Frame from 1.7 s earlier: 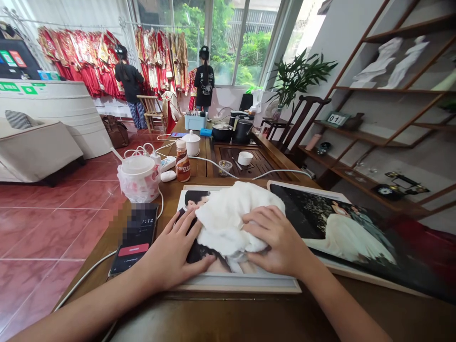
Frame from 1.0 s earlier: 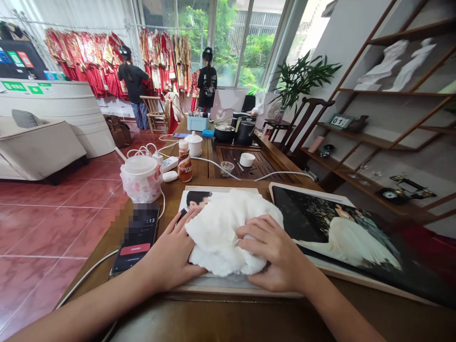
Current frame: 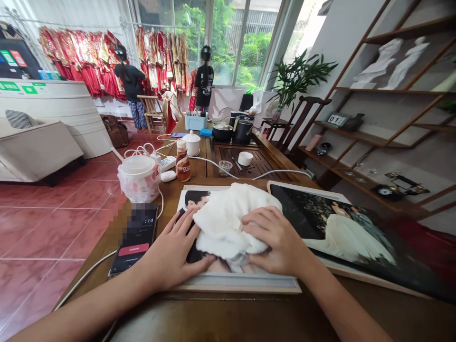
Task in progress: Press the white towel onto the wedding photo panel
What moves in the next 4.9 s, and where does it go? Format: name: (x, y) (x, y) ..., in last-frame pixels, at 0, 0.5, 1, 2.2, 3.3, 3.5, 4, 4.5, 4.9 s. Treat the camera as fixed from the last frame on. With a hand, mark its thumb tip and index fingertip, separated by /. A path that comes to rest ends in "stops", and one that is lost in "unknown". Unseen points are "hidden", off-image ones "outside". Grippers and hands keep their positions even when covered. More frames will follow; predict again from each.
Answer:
white towel: (236, 221) (237, 222) (240, 218) (231, 230) (237, 224) (232, 229) (237, 221) stops

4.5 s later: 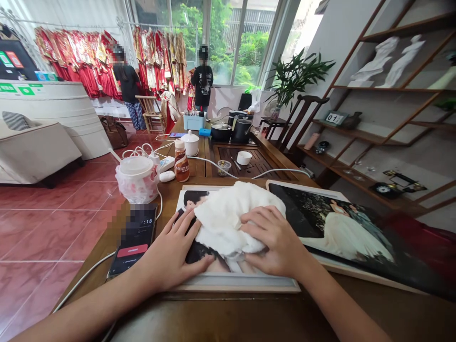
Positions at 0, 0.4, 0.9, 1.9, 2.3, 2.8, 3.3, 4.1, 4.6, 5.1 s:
white towel: (238, 219) (237, 217) (238, 219) (230, 230) stops
right hand: (247, 251)/(241, 238) (247, 250)/(241, 238) (246, 254)/(241, 242) (243, 261)/(238, 250) stops

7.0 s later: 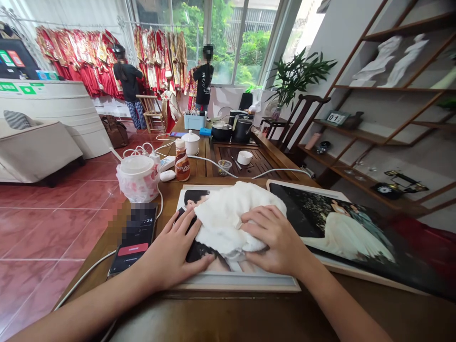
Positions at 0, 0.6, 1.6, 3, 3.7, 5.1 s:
white towel: (239, 219) (237, 223) (232, 230) (230, 231) (239, 219) (234, 227)
right hand: (245, 250)/(241, 238) (244, 254)/(239, 242) (243, 262)/(237, 249) (246, 262)/(240, 249) (245, 251)/(241, 238) (245, 260)/(240, 246)

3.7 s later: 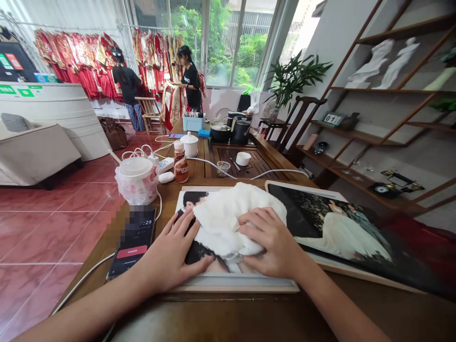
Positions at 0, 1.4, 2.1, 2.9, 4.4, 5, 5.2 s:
white towel: (238, 219) (233, 227) (236, 218) (237, 218) (237, 213) (236, 216) (235, 209)
right hand: (244, 252)/(240, 239) (244, 260)/(239, 246) (245, 250)/(239, 237) (244, 251)/(239, 238) (238, 236)/(230, 221) (240, 244)/(234, 228) (236, 239)/(229, 216)

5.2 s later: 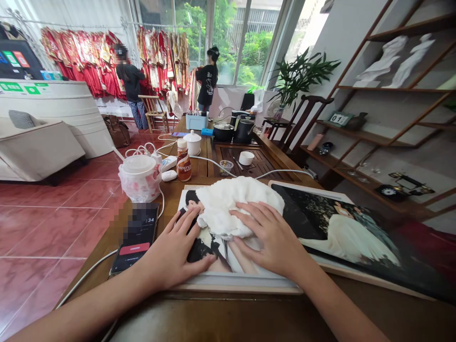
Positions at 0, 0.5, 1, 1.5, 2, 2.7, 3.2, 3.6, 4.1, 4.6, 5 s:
white towel: (238, 209) (238, 211) (241, 215) (242, 216) (242, 217) (242, 212) (243, 212) (240, 213) (236, 215) (233, 222) (231, 217)
right hand: (239, 239)/(232, 216) (239, 240)/(232, 219) (240, 244)/(235, 226) (240, 243)/(235, 226) (241, 243)/(236, 227) (240, 242)/(232, 221) (245, 243)/(236, 224) (245, 244)/(236, 225) (246, 248)/(238, 233) (248, 257)/(239, 240) (248, 251)/(240, 235)

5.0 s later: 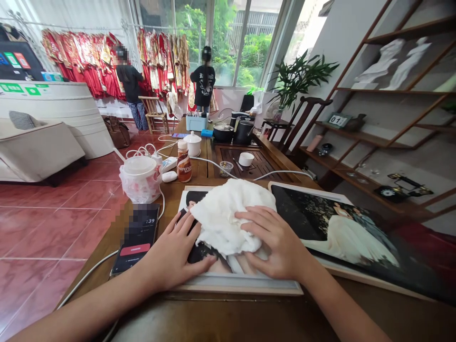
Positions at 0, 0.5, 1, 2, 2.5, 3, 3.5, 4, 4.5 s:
white towel: (232, 218) (230, 223) (230, 226) (230, 231) (231, 230) (231, 227) (234, 216) (233, 226) (232, 229)
left hand: (213, 259)/(214, 223) (211, 261)/(215, 225) (210, 260)/(212, 220) (208, 263)/(212, 219) (207, 262)/(214, 220) (208, 262)/(214, 218) (211, 253)/(213, 214) (207, 257)/(215, 221) (209, 257)/(215, 218)
right hand: (249, 251)/(241, 235) (247, 255)/(242, 241) (246, 258)/(244, 246) (246, 264)/(244, 253) (248, 261)/(245, 252) (250, 256)/(246, 247) (248, 247)/(244, 235) (246, 268)/(232, 215) (243, 265)/(226, 219)

